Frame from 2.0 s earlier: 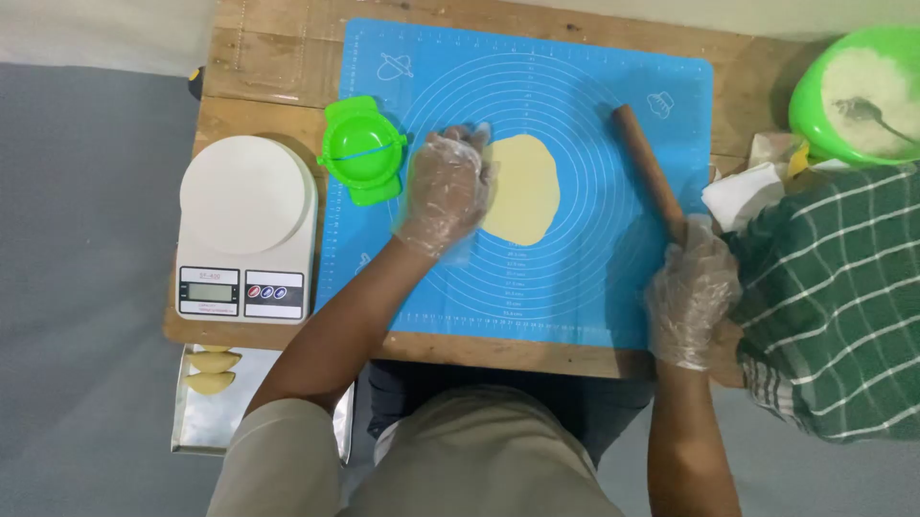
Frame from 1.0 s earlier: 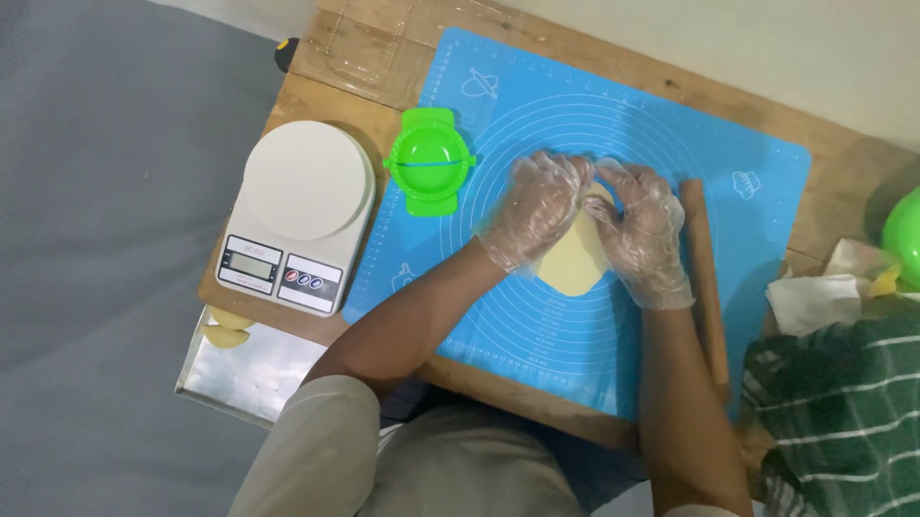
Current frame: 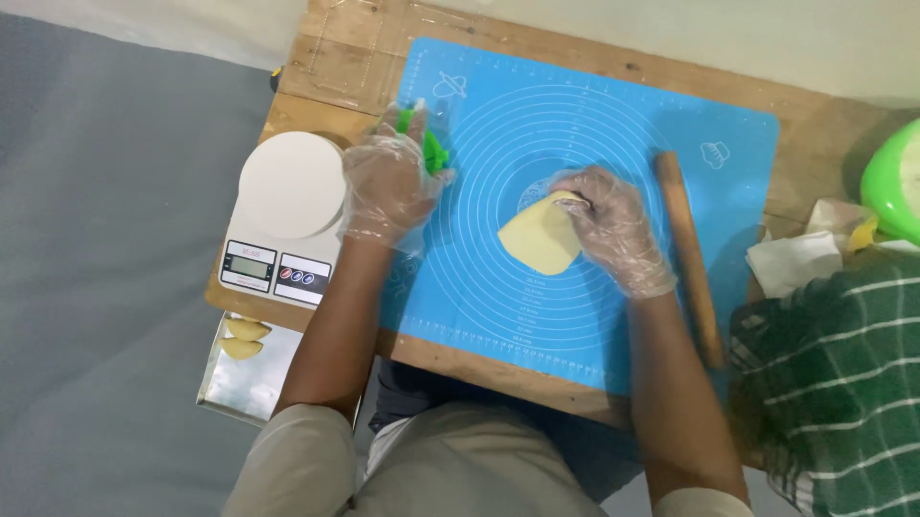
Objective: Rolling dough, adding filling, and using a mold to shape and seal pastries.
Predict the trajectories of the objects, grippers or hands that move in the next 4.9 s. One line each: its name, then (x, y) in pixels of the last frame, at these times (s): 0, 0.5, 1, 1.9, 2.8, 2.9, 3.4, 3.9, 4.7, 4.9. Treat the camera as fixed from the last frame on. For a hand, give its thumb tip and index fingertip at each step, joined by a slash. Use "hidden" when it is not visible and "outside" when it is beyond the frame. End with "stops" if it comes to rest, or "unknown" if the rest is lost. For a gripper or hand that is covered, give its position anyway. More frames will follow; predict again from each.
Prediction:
flat round dough sheet: (545, 234) (644, 195) (664, 203) (628, 189) (571, 218) (562, 216) (580, 224) (586, 232) (569, 208) (566, 207)
green pastry mold: (420, 148) (501, 178) (586, 217) (570, 217) stops
left hand: (459, 176)/(417, 110) (542, 211)/(493, 164) (643, 222)/(644, 152) (611, 172)/(610, 150) (557, 181)/(559, 171) (558, 182)/(558, 173) (599, 208)/(605, 192) (574, 202)/(574, 190) (549, 177)/(552, 173) (546, 179)/(552, 172)
right hand: (550, 195)/(544, 186) (656, 161)/(657, 145) (696, 177)/(689, 145) (663, 169)/(669, 166) (611, 182)/(609, 181) (613, 185)/(610, 189) (596, 208)/(605, 161) (613, 201)/(615, 188) (594, 182)/(596, 172) (595, 177)/(596, 171)

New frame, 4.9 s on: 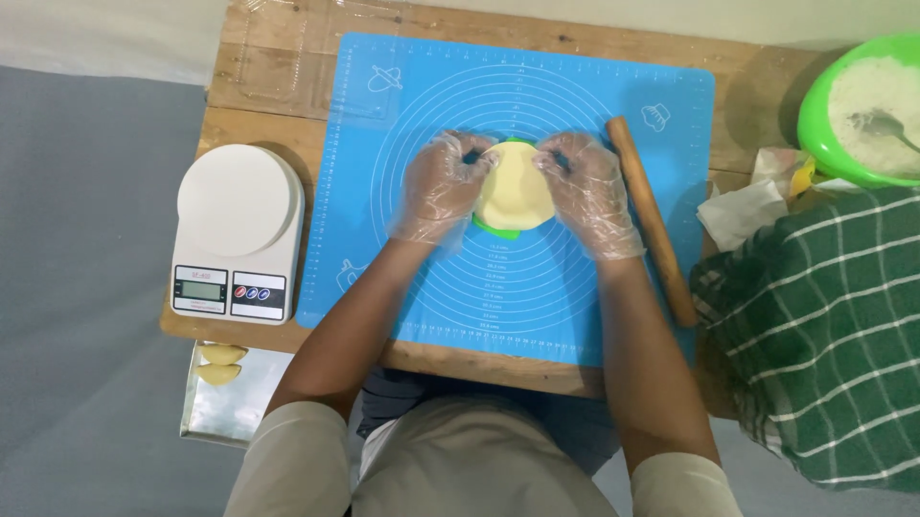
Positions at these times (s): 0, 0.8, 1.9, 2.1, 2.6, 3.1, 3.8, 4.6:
left hand: (491, 160)/(496, 153) (495, 148)/(495, 146) (482, 160)/(479, 158) (477, 157)/(477, 156) (471, 163)/(471, 160) (465, 155)/(467, 159) (469, 150)/(471, 150) (493, 171)/(489, 173)
right hand: (538, 153)/(538, 146) (546, 142)/(545, 143) (552, 174)/(552, 166) (552, 170)/(558, 152) (550, 178)/(554, 163) (551, 163)/(552, 146) (547, 145)/(551, 125) (551, 144)/(551, 152)

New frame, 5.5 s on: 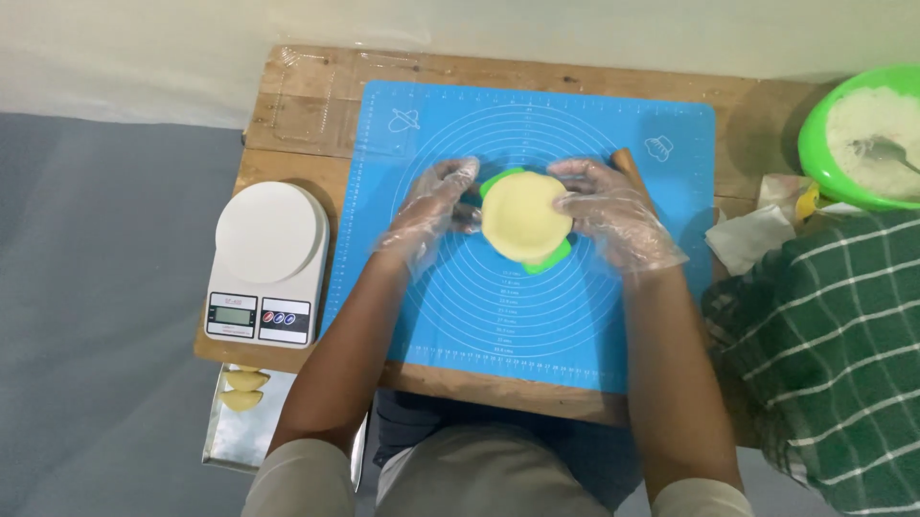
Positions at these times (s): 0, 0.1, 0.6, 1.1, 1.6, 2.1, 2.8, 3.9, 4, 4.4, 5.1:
flat round dough sheet: (525, 217) (518, 230) (531, 160) (519, 145) (506, 151) (506, 142) (501, 141) (510, 145) (509, 145) (520, 149) (512, 142)
green pastry mold: (525, 221) (518, 233) (533, 164) (523, 152) (508, 155) (504, 146) (499, 146) (511, 153) (510, 152) (518, 156) (516, 148)
left hand: (475, 162)/(476, 167) (487, 165)/(504, 179) (504, 147)/(511, 143) (490, 148)/(496, 137) (490, 144)/(491, 128) (491, 132)/(497, 122) (479, 131)/(487, 121) (484, 143)/(495, 139) (484, 144)/(494, 139) (501, 151)/(507, 135) (497, 147)/(500, 131)
right hand: (555, 207)/(555, 168) (547, 213)/(543, 167) (554, 168)/(557, 147) (489, 199)/(504, 159) (490, 196)/(494, 161) (474, 196)/(485, 161) (493, 188)/(487, 157) (485, 192)/(489, 161) (485, 187)/(493, 155) (473, 201)/(503, 167) (472, 203)/(488, 159)

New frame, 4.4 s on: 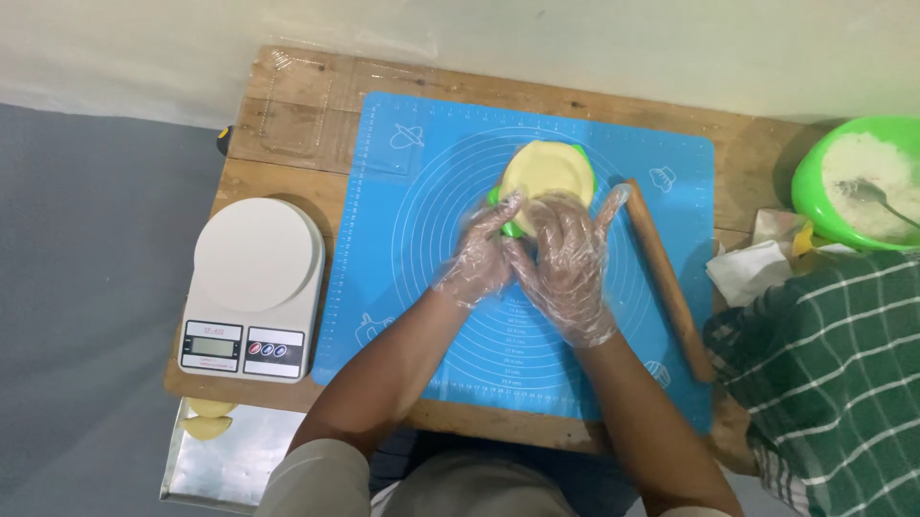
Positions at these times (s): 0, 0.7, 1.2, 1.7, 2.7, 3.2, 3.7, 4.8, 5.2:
flat round dough sheet: (548, 184) (537, 175) (538, 178) (534, 181) (531, 181) (546, 182) (532, 179) (530, 179) (541, 179)
green pastry mold: (543, 190) (535, 179) (534, 181) (530, 183) (532, 185) (544, 186) (530, 179) (526, 182) (536, 182)
left hand: (528, 185)/(530, 167) (518, 177)/(517, 159) (517, 170)/(518, 159) (516, 178)/(519, 167) (485, 162)/(523, 159) (488, 156)/(531, 147) (501, 175)/(507, 160) (514, 179)/(517, 164) (523, 187)/(526, 171)
right hand: (498, 236)/(528, 202) (497, 238)/(515, 193) (496, 229)/(515, 196) (506, 228)/(521, 203) (511, 226)/(510, 199) (505, 237)/(530, 194) (510, 236)/(519, 197) (504, 229)/(512, 200) (508, 233)/(522, 199)

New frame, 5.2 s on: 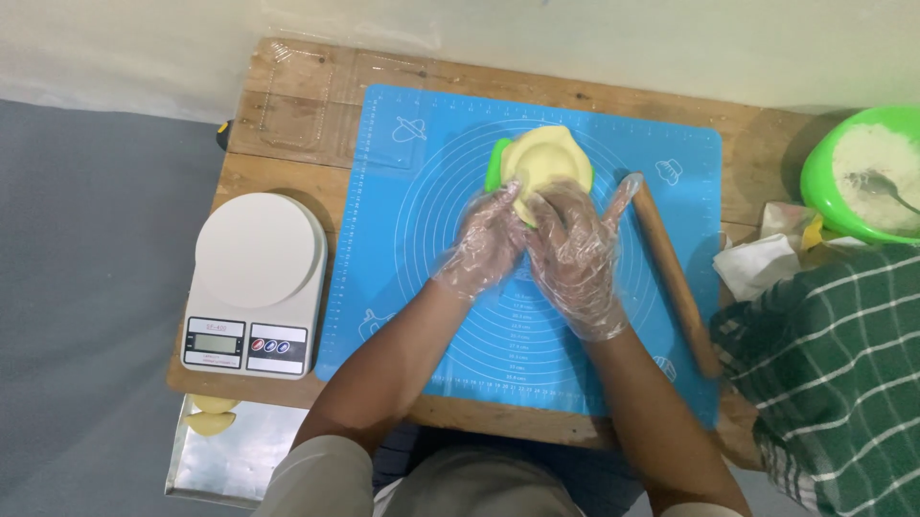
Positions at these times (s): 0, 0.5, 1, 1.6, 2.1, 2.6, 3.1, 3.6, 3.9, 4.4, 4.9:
flat round dough sheet: (546, 172) (534, 172) (559, 173) (540, 170) (544, 172) (555, 176) (551, 172) (546, 172) (558, 184) (564, 184) (546, 179)
green pastry mold: (540, 175) (531, 176) (553, 177) (538, 174) (541, 173) (549, 178) (548, 174) (543, 175) (553, 186) (560, 190) (544, 182)
left hand: (527, 181)/(530, 164) (522, 164)/(520, 144) (540, 204)/(529, 137) (518, 163)/(526, 155) (521, 163)/(528, 155) (539, 185)/(541, 172) (531, 183)/(531, 167) (521, 180)/(525, 162) (518, 179)/(530, 138) (515, 178)/(531, 139) (496, 171)/(493, 139)

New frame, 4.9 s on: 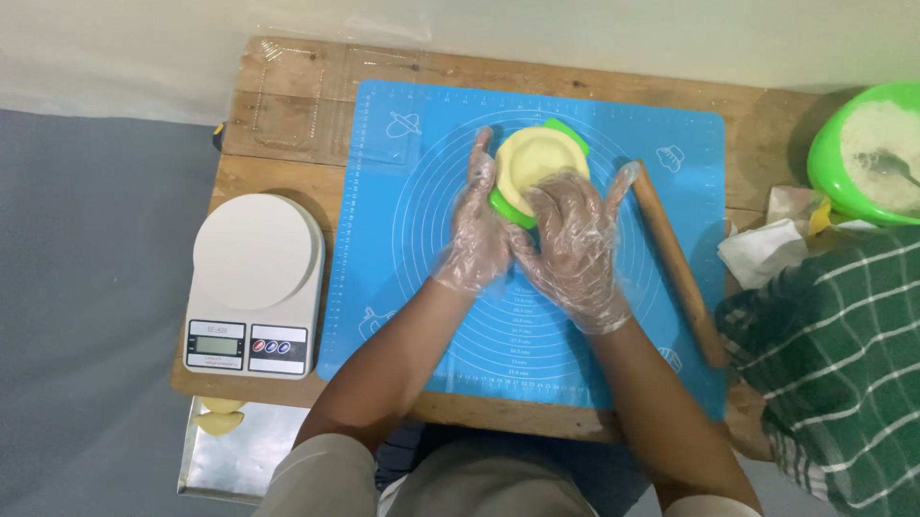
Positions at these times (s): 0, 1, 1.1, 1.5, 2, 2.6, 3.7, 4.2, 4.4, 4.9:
flat round dough sheet: (542, 171) (539, 170) (543, 172) (557, 181) (543, 174) (524, 179) (667, 178) (769, 178) (810, 164) (853, 158)
green pastry mold: (540, 174) (535, 170) (539, 172) (552, 183) (540, 173) (526, 180) (667, 181) (768, 181) (805, 168) (846, 161)
metal spoon: (903, 171) (903, 171) (903, 171) (903, 171) (903, 171) (903, 171) outside outside outside outside
left hand: (491, 164)/(488, 132) (510, 158)/(519, 148) (510, 157)/(519, 152) (522, 166)/(529, 157) (502, 160)/(516, 150) (521, 178)/(529, 158) (681, 160)/(665, 153) (778, 161)/(764, 155) (819, 143)/(808, 143) (863, 131)/(845, 126)
right hand: (507, 226)/(529, 189) (502, 229)/(514, 191) (499, 229)/(511, 192) (512, 230)/(526, 173) (548, 218)/(546, 177) (859, 12)/outside outside (894, 156)/outside outside outside

